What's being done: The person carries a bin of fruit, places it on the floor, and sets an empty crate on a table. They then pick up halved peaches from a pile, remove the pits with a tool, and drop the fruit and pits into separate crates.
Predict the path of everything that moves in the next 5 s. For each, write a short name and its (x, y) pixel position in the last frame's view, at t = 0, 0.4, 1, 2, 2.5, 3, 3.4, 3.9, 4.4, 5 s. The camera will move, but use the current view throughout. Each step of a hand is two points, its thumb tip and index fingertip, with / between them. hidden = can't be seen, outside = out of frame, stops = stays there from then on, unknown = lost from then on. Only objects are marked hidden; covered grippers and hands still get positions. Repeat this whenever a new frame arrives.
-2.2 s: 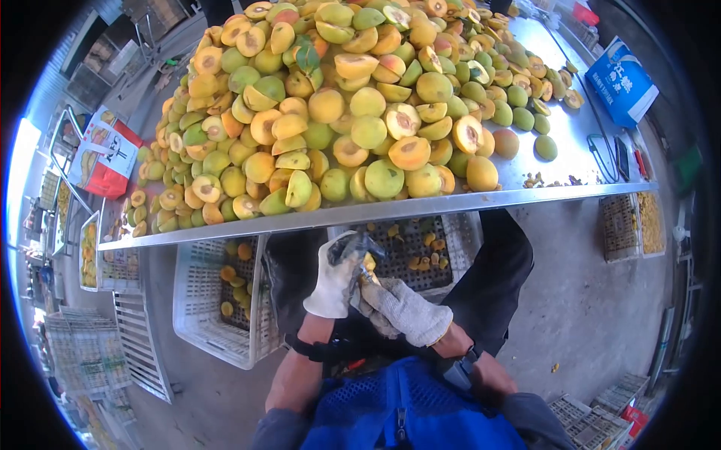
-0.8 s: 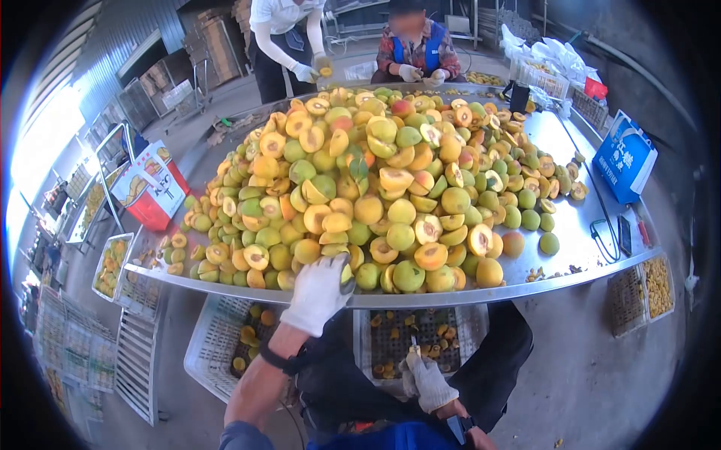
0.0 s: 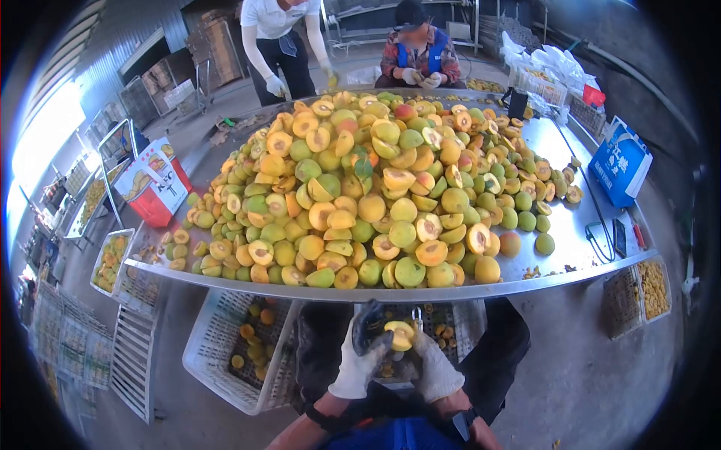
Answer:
metal pitting tool: (417, 319) (420, 325) (393, 342) (387, 337) (387, 343) stops
yellow-green peach half: (399, 335) (381, 331) (384, 337) (379, 329) (382, 331) (385, 338) stops
left hand: (391, 339)/(382, 309) (366, 328)/(374, 319) (372, 327)/(376, 322) (362, 320)/(373, 316) (371, 327)/(368, 316) (383, 329)/(378, 315) (373, 323)/(375, 317) (382, 330)/(383, 324) stops
right hand: (417, 333)/(399, 329) (414, 345)/(413, 342) (392, 353)/(398, 355) (384, 347)/(386, 348) (382, 348)/(380, 347) (382, 355)/(378, 359) (382, 352)/(379, 352) (382, 357)/(377, 363) stops

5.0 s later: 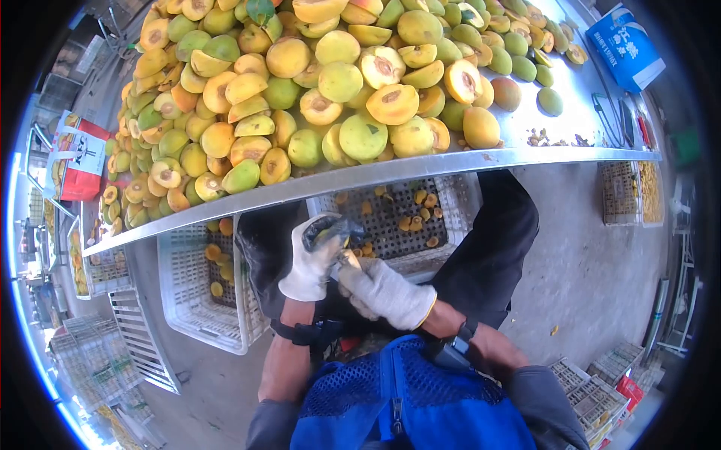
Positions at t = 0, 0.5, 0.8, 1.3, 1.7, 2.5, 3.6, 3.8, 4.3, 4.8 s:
metal pitting tool: (350, 259) (353, 258) (352, 263) (346, 258) (345, 275) (334, 292) (354, 265) (357, 275) (346, 279) (396, 254)
yellow-green peach half: (342, 242) (349, 243) (349, 249) hidden hidden hidden (353, 249) (358, 261) (341, 270) (346, 241)
left hand: (342, 233)/(344, 224) (348, 232)/(350, 224) (353, 244)/(347, 224) (341, 229)/(340, 218) (347, 250)/(345, 233) (340, 255)/(347, 236) (353, 245)/(345, 224) (358, 250)/(351, 231) (336, 249)/(361, 245) (330, 229)/(340, 206)
right hand: (340, 273)/(344, 287) (344, 272)/(349, 287) (345, 281)/(351, 297) (340, 274)/(337, 281) (334, 288)/(338, 303) (332, 310)/(340, 327) (344, 281)/(356, 303) (350, 289)/(363, 308) (339, 304)/(351, 321) (399, 270)/(399, 290)

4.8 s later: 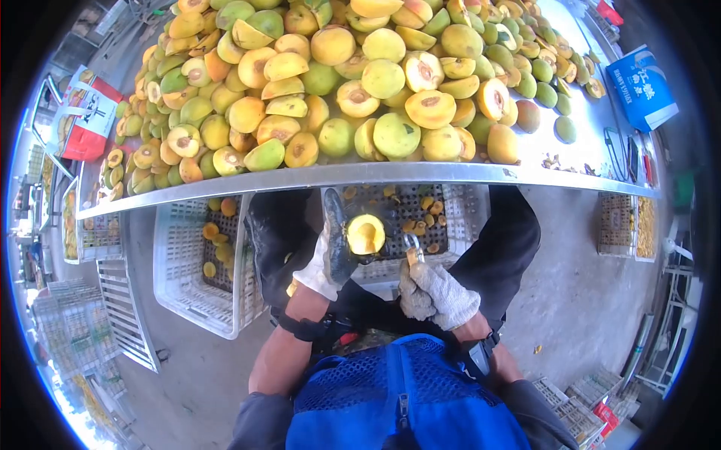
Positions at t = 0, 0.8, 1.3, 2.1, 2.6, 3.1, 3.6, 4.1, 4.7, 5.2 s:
metal pitting tool: (413, 252) (368, 264) (432, 245) (452, 214) (410, 230) (395, 248) (375, 253) (382, 246) stops
yellow-green peach half: (365, 234) (310, 290) hidden hidden hidden hidden hidden hidden hidden hidden
orange peach half: (430, 108) (430, 108) (430, 108) (424, 219) (371, 232) (361, 226) (368, 230) (372, 224) (381, 221) (382, 229)
left hand: (352, 220)/(362, 199) (313, 305)/(312, 271) (419, 148)/(418, 102) (413, 260)/(411, 203) (366, 233)/(360, 204) (344, 220)/(350, 205) (349, 223)/(359, 209) (350, 218)/(363, 205) (379, 217)/(379, 196) (377, 228)/(377, 205)
right hand: (416, 268)/(411, 288) (367, 283)/(369, 286) (422, 258)/(415, 266) (453, 228)/(422, 224) (400, 251)/(393, 247) (392, 272)/(390, 265) (370, 273)/(378, 268) (376, 265)/(382, 260) (378, 256)/(374, 253) (374, 264)/(368, 269)

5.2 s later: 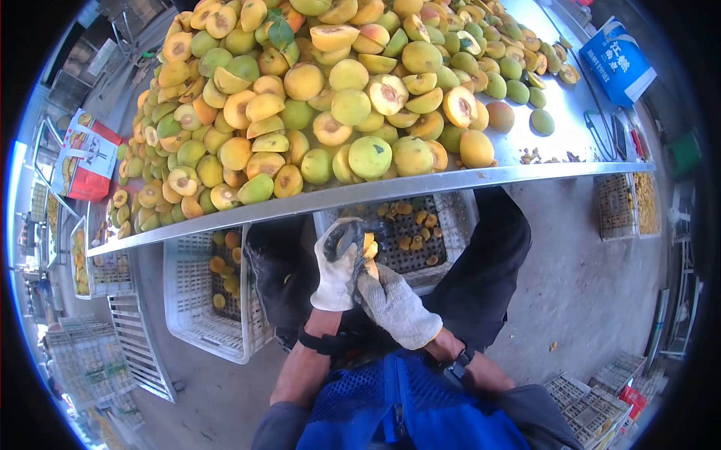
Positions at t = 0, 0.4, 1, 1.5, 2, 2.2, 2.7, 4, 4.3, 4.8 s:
metal pitting tool: (370, 265) (364, 275) (369, 280) (366, 264) (402, 250) (394, 256) (377, 227) (356, 258) (361, 269) (361, 265)
orange peach half: (367, 245) (372, 255) (375, 260) (329, 245) hidden hidden hidden hidden hidden hidden
green peach half: (256, 189) (256, 189) (256, 189) (256, 189) (256, 189) (259, 185) (292, 224) (348, 242) (358, 250) (363, 246)
left hand: (359, 244)/(359, 223) (367, 239)/(375, 235) (347, 233)/(373, 232) (300, 237)/(315, 220) (231, 236)/(212, 207) (261, 199)/(239, 172) (277, 228)/(270, 189) (326, 236)/(336, 223) (350, 244)/(349, 226) (341, 233)/(356, 228)
right hand: (362, 278)/(358, 283) (362, 287)/(360, 315) (378, 288)/(377, 313) (365, 282)/(370, 276) (400, 265)/(407, 261) (395, 273)/(402, 264) (373, 250)/(365, 257) (354, 271)/(357, 272) (355, 280)/(354, 296) (365, 280)/(364, 305)

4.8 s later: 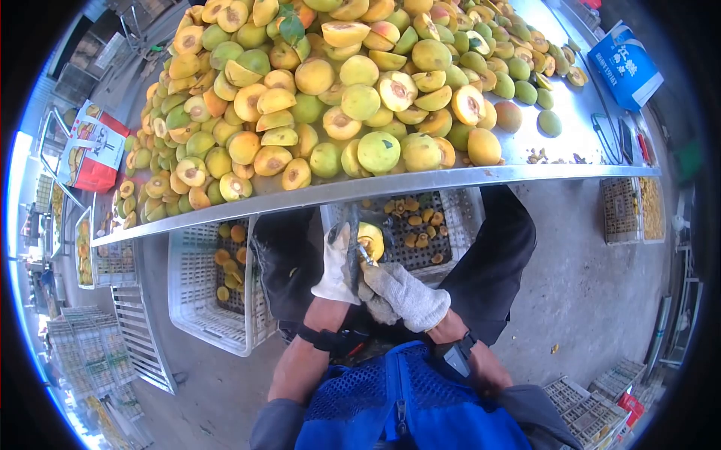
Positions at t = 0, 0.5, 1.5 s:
metal pitting tool: (367, 259) (393, 265) (408, 251)
green peach half: (370, 241) (331, 241) hidden
left hand: (348, 226)/(363, 222) (291, 224)/(316, 215) (265, 177)/(243, 146)
right hand: (371, 274)/(369, 299) (397, 274)/(393, 297) (401, 264)/(398, 273)

